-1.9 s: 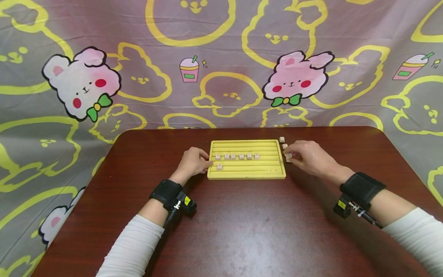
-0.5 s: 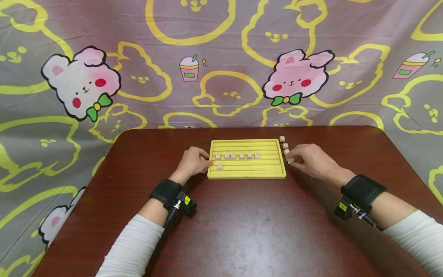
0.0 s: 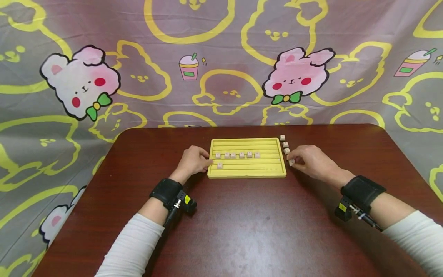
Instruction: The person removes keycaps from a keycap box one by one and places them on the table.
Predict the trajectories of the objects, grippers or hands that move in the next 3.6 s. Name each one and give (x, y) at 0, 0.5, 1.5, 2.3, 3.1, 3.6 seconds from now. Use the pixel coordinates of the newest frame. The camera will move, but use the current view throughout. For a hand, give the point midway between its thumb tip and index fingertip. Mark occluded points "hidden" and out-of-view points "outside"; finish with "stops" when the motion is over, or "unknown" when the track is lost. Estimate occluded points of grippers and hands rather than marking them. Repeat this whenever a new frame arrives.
right hand: (278, 163) (279, 163) (279, 163) (285, 158) (245, 167) (225, 170)

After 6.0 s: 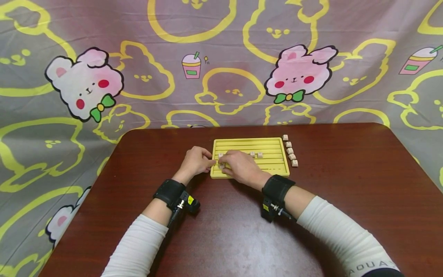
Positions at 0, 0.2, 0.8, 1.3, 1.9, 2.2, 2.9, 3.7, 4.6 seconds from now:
small pale keycap: (222, 166) (222, 166) (223, 166) (227, 165) (232, 166) (235, 166) (243, 164) (258, 162) (272, 164)
right hand: (211, 167) (211, 166) (213, 165) (217, 165) (220, 165) (224, 165) (231, 164) (246, 163) (259, 165)

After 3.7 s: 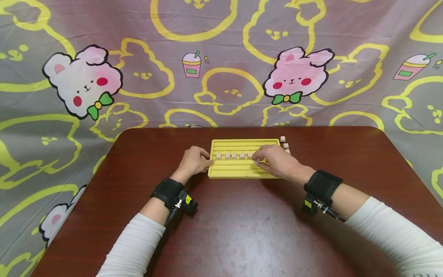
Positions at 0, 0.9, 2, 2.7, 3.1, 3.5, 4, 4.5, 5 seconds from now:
small pale keycap: (256, 162) (270, 164) (287, 161) (294, 165) (296, 169) stops
right hand: (244, 163) (257, 164) (273, 162) (281, 164) (283, 168) (282, 170) stops

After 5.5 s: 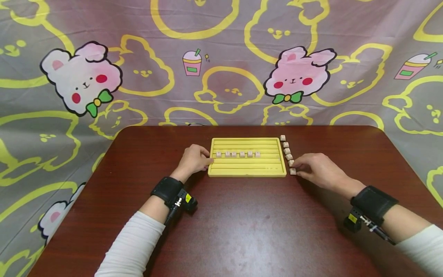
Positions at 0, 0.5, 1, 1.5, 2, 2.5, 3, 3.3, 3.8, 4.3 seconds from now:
right hand: (282, 170) (277, 165) (261, 161) (249, 158) (245, 154) stops

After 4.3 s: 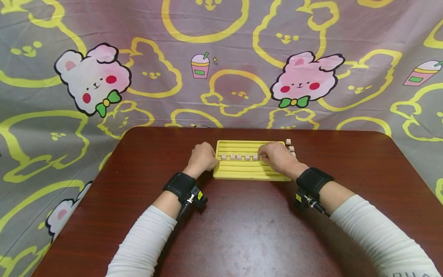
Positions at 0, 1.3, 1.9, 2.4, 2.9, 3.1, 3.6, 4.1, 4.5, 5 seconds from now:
small pale keycap: (263, 156) (268, 153) (272, 153) (277, 156) (282, 160) (285, 161) (290, 167) (293, 171) (296, 175) (299, 179)
right hand: (249, 157) (253, 153) (257, 155) (262, 158) (267, 161) (270, 162) (276, 168) (279, 171) (281, 176) (284, 179)

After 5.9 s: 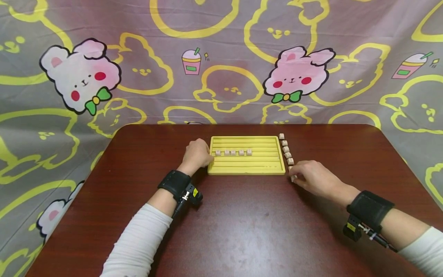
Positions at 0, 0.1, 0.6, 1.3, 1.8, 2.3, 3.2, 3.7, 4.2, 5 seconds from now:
right hand: (277, 177) (277, 177) (277, 177) (280, 176) (272, 168) (254, 163) (239, 156) (237, 153) stops

